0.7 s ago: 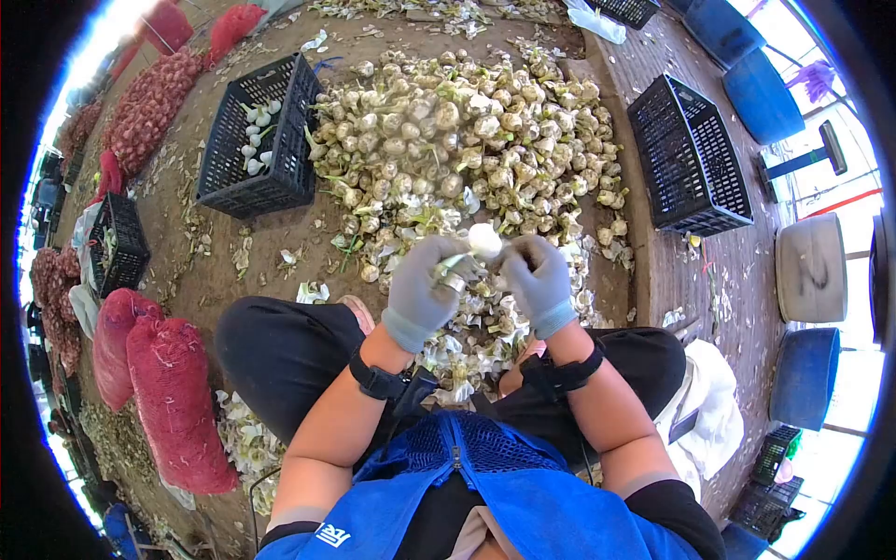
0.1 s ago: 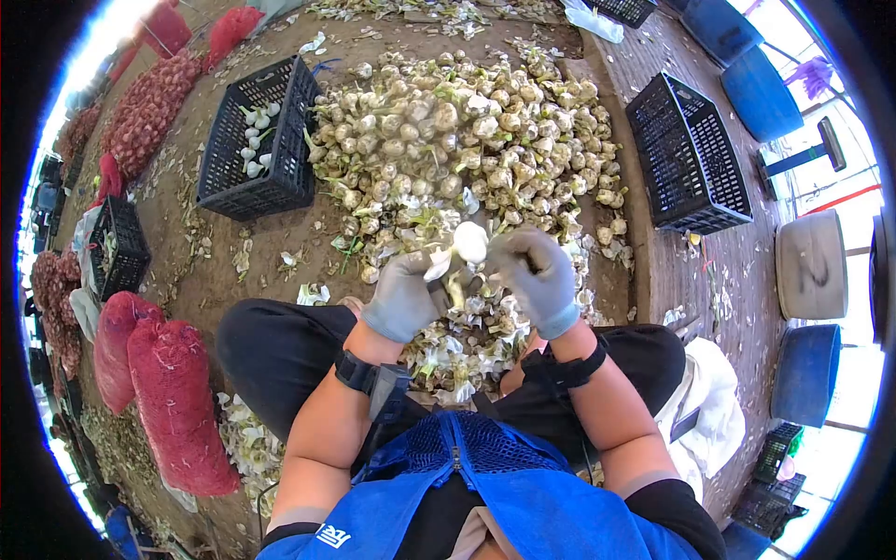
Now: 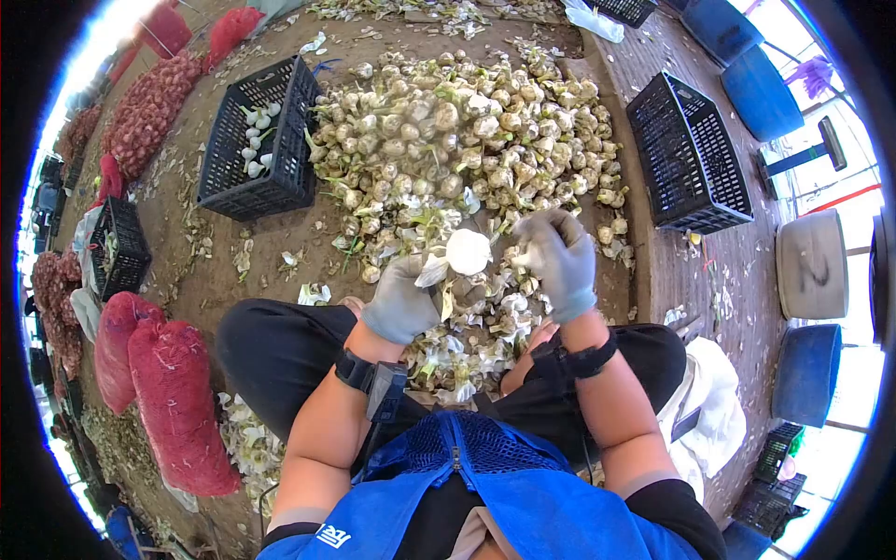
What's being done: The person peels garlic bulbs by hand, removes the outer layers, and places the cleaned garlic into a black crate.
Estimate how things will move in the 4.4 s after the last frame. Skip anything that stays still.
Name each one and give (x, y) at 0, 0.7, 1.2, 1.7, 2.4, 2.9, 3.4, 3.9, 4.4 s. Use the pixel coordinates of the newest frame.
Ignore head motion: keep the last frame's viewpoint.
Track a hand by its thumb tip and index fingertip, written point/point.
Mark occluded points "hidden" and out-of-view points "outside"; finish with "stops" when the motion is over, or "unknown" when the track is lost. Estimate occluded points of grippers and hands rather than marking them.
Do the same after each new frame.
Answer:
white peeled garlic bulb: (468, 251) (483, 281) (254, 108) hidden hidden hidden hidden hidden hidden
left hand: (422, 255)/(459, 244) (436, 332)/(452, 323) (452, 374)/(460, 363) (501, 371)/(505, 350) (482, 276)/(482, 261) (468, 255)/(480, 243) (484, 273)/(482, 221) (485, 271)/(487, 248) (492, 287)/(495, 277)
right hand: (535, 223)/(526, 222) (482, 246)/(464, 250) (338, 159)/(340, 150) (378, 284)/(374, 278) (516, 281)/(503, 243) (498, 300)/(512, 272) (501, 306)/(495, 302) (509, 295)/(504, 294) (537, 259)/(516, 247)

